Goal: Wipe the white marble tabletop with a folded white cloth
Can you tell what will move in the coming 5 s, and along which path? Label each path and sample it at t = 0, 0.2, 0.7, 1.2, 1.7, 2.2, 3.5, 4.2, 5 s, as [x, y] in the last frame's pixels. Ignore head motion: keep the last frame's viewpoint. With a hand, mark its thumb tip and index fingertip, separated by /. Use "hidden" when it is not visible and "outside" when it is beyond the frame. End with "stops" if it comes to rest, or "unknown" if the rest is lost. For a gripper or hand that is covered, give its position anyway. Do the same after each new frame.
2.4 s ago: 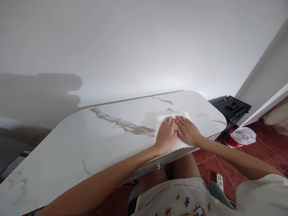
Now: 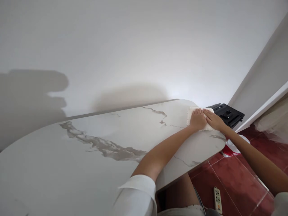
white cloth: [201, 118] [192, 110] [176, 105] [135, 114] [44, 139] outside [73, 125] [16, 208] [76, 145]
left hand: [205, 116]/[203, 110] [196, 108]/[195, 104] [177, 103]/[177, 99] [132, 112]/[135, 106] [37, 138]/[50, 127] outside [66, 124]/[73, 115] [2, 209]/[27, 179] [69, 142]/[77, 132]
right hand: [205, 117]/[201, 110] [197, 108]/[193, 103] [179, 103]/[176, 99] [136, 112]/[135, 106] [39, 138]/[45, 129] outside [67, 126]/[74, 118] outside/[23, 182] [73, 144]/[76, 133]

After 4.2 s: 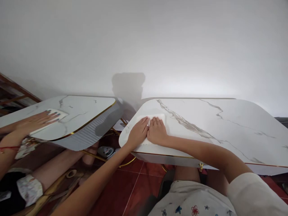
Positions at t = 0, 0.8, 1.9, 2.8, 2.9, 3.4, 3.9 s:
white cloth: [150, 128] [164, 112] [178, 106] [186, 128] [187, 121] [181, 102] [192, 104]
left hand: [148, 126]/[151, 119] [162, 109]/[164, 105] [176, 104]/[178, 100] [185, 125]/[186, 117] [186, 118]/[188, 112] [180, 99]/[182, 98] [191, 101]/[192, 99]
right hand: [148, 128]/[152, 119] [164, 110]/[164, 105] [177, 105]/[179, 101] [188, 127]/[187, 118] [188, 120]/[187, 112] [182, 101]/[182, 97] [192, 103]/[193, 99]

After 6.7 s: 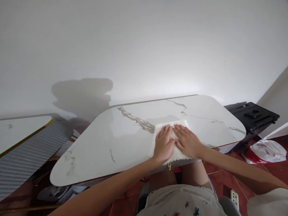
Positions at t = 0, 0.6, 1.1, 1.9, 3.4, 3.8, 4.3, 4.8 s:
white cloth: [172, 142] [171, 112] [174, 103] [183, 136] [194, 106] [199, 129] [214, 122] [195, 103]
left hand: [171, 139]/[172, 126] [171, 109]/[173, 105] [175, 100]/[177, 98] [183, 133]/[185, 123] [196, 105]/[195, 101] [200, 125]/[199, 117] [220, 121]/[215, 113] [198, 101]/[196, 97]
right hand: [175, 140]/[172, 128] [174, 111]/[171, 105] [177, 101]/[175, 97] [187, 135]/[184, 124] [197, 106]/[194, 101] [203, 127]/[198, 117] [219, 121]/[212, 113] [197, 101]/[194, 97]

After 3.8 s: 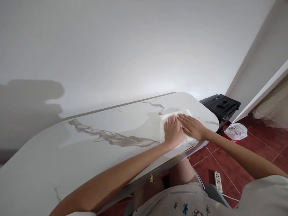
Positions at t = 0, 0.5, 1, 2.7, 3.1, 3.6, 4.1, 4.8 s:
white cloth: [178, 129] [192, 119] [173, 101] [177, 133] [128, 168] [140, 155] [184, 138] [175, 128]
left hand: [179, 125]/[177, 116] [197, 117]/[192, 110] [176, 100]/[173, 95] unknown
right hand: [182, 127]/[177, 117] [196, 118]/[190, 110] [175, 99]/[171, 95] [184, 131]/[178, 122] [130, 179]/[121, 156] [163, 123]/[161, 123] [204, 121]/[204, 115] [209, 121]/[207, 115]

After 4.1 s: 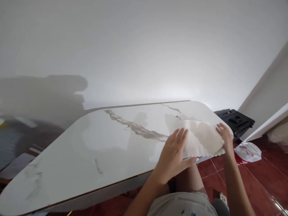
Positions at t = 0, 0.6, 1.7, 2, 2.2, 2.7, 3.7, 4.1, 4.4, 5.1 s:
white cloth: [202, 139] [197, 128] [154, 122] [166, 144] [154, 157] [154, 146] [156, 132] [156, 136] [156, 137] [151, 121]
left hand: [196, 157]/[189, 131] [180, 121]/[179, 123] [122, 129]/[119, 123] [120, 135]/[116, 127] [125, 149]/[124, 142] [114, 159]/[107, 163] unknown
right hand: [220, 128]/[219, 124] [226, 129]/[223, 123] [190, 119]/[198, 123] unknown

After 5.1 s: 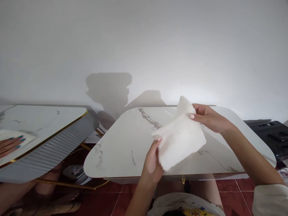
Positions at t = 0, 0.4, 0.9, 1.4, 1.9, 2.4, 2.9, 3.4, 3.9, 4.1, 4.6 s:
white cloth: [180, 137] [166, 141] [163, 147] [158, 144] [155, 143] [160, 132] [160, 132] [160, 132] [160, 129] [159, 129] [158, 128]
left hand: [162, 136]/[165, 131] [152, 140]/[119, 125] [147, 129]/[143, 124] [148, 128]/[144, 118] [145, 133]/[146, 129] [149, 129]/[147, 132] [149, 134]/[147, 138] [149, 130]/[148, 130] [148, 132]/[147, 129] [148, 132]/[147, 128] [175, 145]/[177, 134]
right hand: [186, 118]/[185, 117] [189, 136]/[183, 114] [176, 131]/[177, 125] [172, 130]/[170, 127] [171, 137]/[177, 125] [177, 114]/[176, 110] [172, 109]/[170, 106] [161, 107]/[160, 106] [168, 101]/[168, 99] [175, 107]/[174, 103] [172, 119]/[168, 114]

